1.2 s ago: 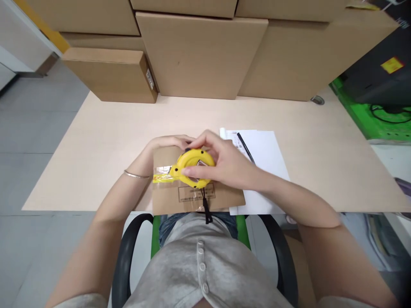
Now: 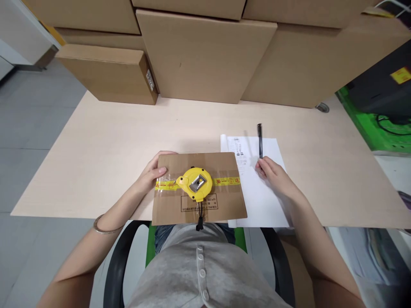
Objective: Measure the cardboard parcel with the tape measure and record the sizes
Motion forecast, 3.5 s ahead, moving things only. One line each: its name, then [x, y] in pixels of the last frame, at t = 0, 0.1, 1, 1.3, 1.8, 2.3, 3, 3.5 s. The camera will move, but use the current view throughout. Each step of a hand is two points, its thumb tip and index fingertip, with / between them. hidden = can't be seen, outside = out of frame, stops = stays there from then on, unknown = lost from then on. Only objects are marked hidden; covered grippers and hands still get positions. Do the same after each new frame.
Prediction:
black pen: [260, 144] [272, 144] [269, 168] [270, 168] [270, 166] stops
right hand: [257, 160]/[258, 169] [256, 159]/[257, 166] [238, 171]/[249, 173] stops

